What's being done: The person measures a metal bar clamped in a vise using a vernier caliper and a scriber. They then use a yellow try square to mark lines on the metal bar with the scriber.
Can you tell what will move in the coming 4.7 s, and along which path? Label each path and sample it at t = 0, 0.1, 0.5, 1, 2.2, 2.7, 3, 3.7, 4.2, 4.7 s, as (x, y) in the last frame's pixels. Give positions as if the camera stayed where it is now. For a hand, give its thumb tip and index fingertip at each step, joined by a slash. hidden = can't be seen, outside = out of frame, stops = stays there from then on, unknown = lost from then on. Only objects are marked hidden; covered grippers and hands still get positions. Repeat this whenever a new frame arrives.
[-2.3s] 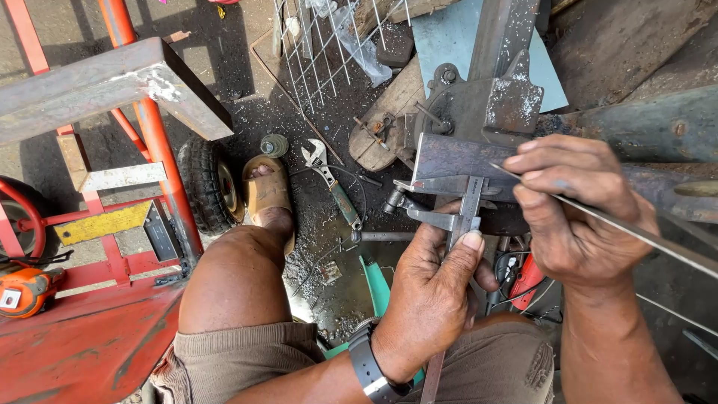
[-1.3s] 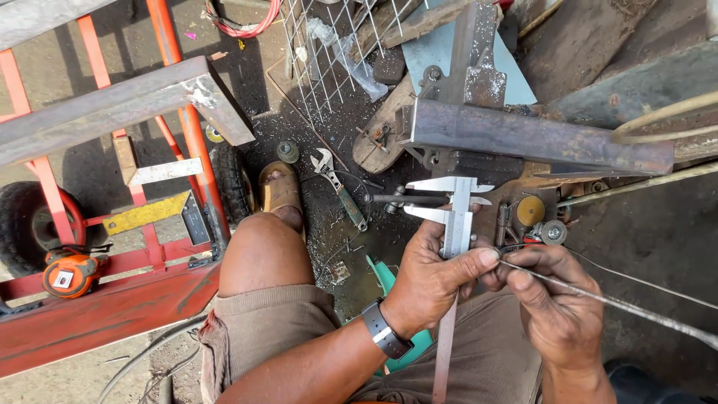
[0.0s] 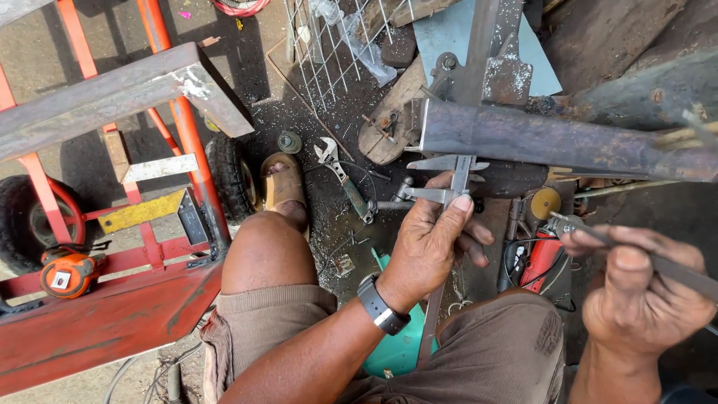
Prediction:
steel vernier caliper: (447, 236) (451, 232) (457, 225) (460, 220) (459, 218) (464, 218) stops
metal divider scriber: (656, 264) (645, 227) (626, 148) (610, 116) (599, 113) (601, 114) (599, 115) (597, 117) stops
left hand: (464, 202)/(465, 182) (469, 201)/(469, 176) (476, 190)/(478, 172) (479, 184)/(479, 176) (475, 180)/(484, 182) (480, 179)/(491, 178) (481, 178)/(493, 186) (482, 180)/(489, 180) stops
right hand: (625, 251)/(627, 237) (607, 215)/(618, 204) (563, 140)/(557, 125) (558, 116)/(546, 112) (549, 115)/(539, 114) (545, 119)/(534, 118) (539, 122)/(529, 118) (520, 126)/(525, 120) (518, 129)/(531, 123) (511, 127)/(526, 120)

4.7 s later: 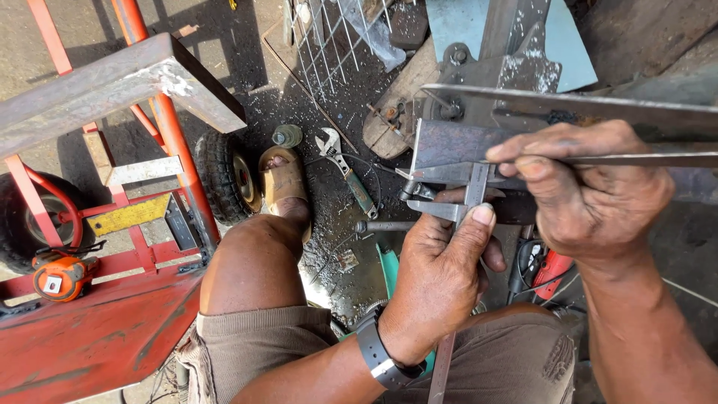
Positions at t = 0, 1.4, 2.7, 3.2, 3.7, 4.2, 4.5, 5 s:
steel vernier caliper: (462, 252) (462, 259) (580, 276) (573, 286) (548, 269) (545, 257) stops
metal divider scriber: (634, 158) (684, 179) (636, 357) (627, 371) (615, 379) (628, 371) (655, 376) outside
left hand: (483, 209)/(496, 205) (486, 210)/(496, 266) (602, 243)/(608, 278) (605, 265)/(597, 247) (565, 230)/(569, 246) (562, 218)/(567, 241) (563, 216)/(573, 253) (568, 215)/(580, 260)
right hand: (521, 155)/(542, 147) (576, 171)/(582, 163) (585, 344)/(547, 314) (563, 368)/(530, 366) (554, 358)/(538, 340) (576, 356)/(563, 334) (597, 357)/(593, 327) (667, 253)/(662, 237)

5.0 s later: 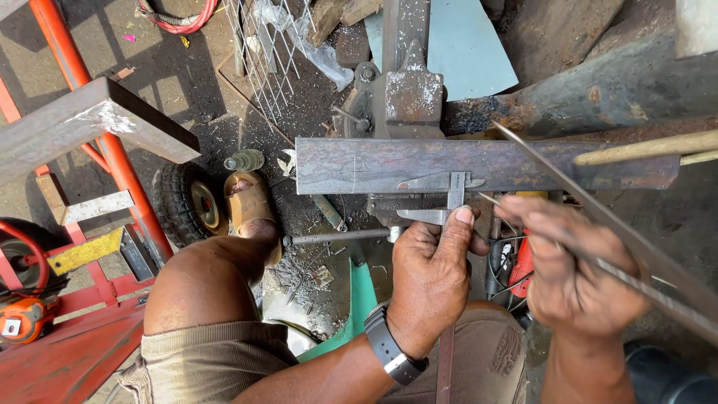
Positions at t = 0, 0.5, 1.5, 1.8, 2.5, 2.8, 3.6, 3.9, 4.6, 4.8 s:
steel vernier caliper: (452, 256) (454, 253) (454, 255) (454, 258) (427, 312) outside (382, 358) (288, 366) (338, 96) (347, 93)
metal divider scriber: (611, 258) (608, 172) (595, 164) (593, 172) outside outside outside outside (426, 399) (425, 391)
left hand: (465, 211)/(483, 252) (468, 209)/(483, 257) (469, 207)/(483, 256) (469, 208)/(480, 257) (446, 320)/(460, 326) outside outside outside/(344, 377) (371, 106)/(321, 116) (381, 113)/(329, 122)
right hand: (541, 237)/(537, 223) (521, 164)/(509, 162) (499, 159)/(495, 161) (492, 165)/(484, 165) (572, 349)/(570, 321) outside outside/(484, 393) outside/(392, 391) (403, 357)/(393, 337) (402, 350)/(394, 330)

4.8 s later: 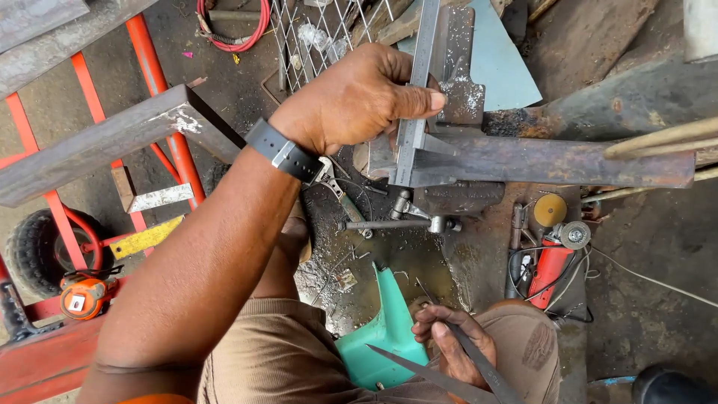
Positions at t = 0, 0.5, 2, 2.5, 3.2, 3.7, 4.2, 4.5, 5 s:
steel vernier caliper: (418, 88) (443, 100) (435, 69) (445, 90) (436, 199) (418, 230) (309, 123) (404, 141) (505, 158)
metal divider scriber: (462, 365) (457, 356) (448, 342) (455, 348) (514, 347) (537, 351) (523, 361) (475, 366) (515, 374)
left hand: (445, 104)/(402, 111) (469, 135)/(452, 141) (452, 92)/(452, 66) (460, 121)/(432, 105) (364, 203)/(365, 198) (348, 250)/(364, 237) (311, 199)/(324, 172) (411, 254)/(412, 229) (427, 182)/(449, 182)
right hand: (440, 327)/(431, 311) (433, 322)/(423, 309) (425, 314)/(416, 300) (434, 317)/(424, 302) (500, 324)/(506, 298) (547, 318)/(542, 290) (515, 322)/(510, 293) (450, 322)/(439, 293) (489, 321)/(471, 303)

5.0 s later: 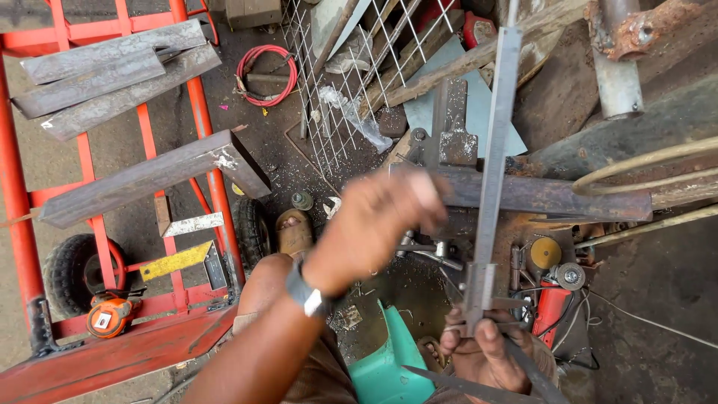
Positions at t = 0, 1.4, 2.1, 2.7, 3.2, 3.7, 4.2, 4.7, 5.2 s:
steel vernier caliper: (491, 191) (472, 226) (442, 231) (429, 235) (447, 188) (438, 113) (430, 107) (440, 109) (435, 114)
metal divider scriber: (510, 376) (501, 393) (491, 400) (486, 397) (504, 353) (477, 250) (469, 230) (469, 226) (542, 273)
wire mesh panel: (353, 79) (290, 85) (202, 85) (250, 78) (298, 80) (339, 65) (334, 69) (348, 103) (348, 103)
left hand: (432, 194)/(447, 199) outside/(247, 27) (69, 59)/(95, 67) (125, 23)/(138, 40) (215, 19)/(235, 12) (370, 2)/outside (437, 68)/(417, 79) (434, 89)/(416, 92) (443, 116)/(432, 120)
right hand: (485, 328)/(470, 314) (499, 348)/(483, 325) (476, 354)/(462, 335) (467, 351)/(455, 341) (469, 287)/(461, 291) (445, 191)/(437, 186) (442, 174)/(434, 170) (441, 174)/(433, 167) (501, 212)/(479, 209)

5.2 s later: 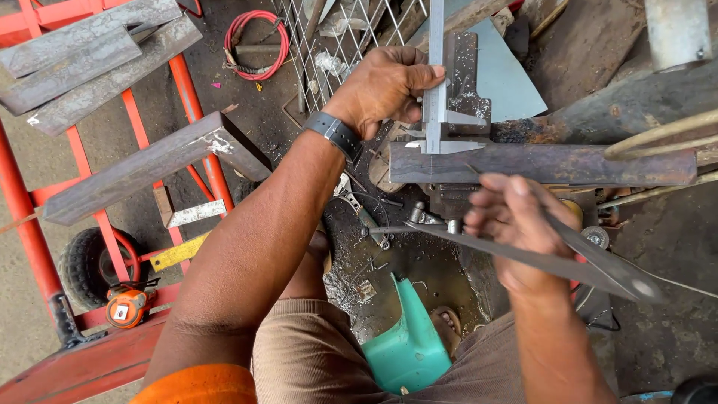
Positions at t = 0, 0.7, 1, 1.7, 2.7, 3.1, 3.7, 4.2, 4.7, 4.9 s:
steel vernier caliper: (436, 73) (428, 76) (431, 79) (432, 87) (437, 93) (439, 95) (437, 93) (438, 94) (438, 100) (439, 101)
metal divider scriber: (561, 252) (520, 160) (511, 156) (526, 166) (611, 302) (619, 270) (543, 308) (538, 177) (525, 170) (529, 173)
left hand: (445, 75)/(433, 81) (435, 79)/(416, 88) (438, 81)/(422, 85) (452, 95)/(443, 78) (454, 100)/(454, 63) (455, 103)/(450, 57) (455, 100)/(456, 67) (457, 98)/(460, 72) (457, 100)/(454, 85) (458, 99)/(461, 64)
right hand: (513, 186)/(488, 182) (466, 113)/(468, 99) (459, 136)/(470, 110) (491, 111)/(496, 105) (599, 261)/(613, 224) (616, 265)/(588, 220) (491, 278)/(492, 255) (475, 175)/(468, 169) (466, 167)/(461, 160) (476, 168)/(470, 163)

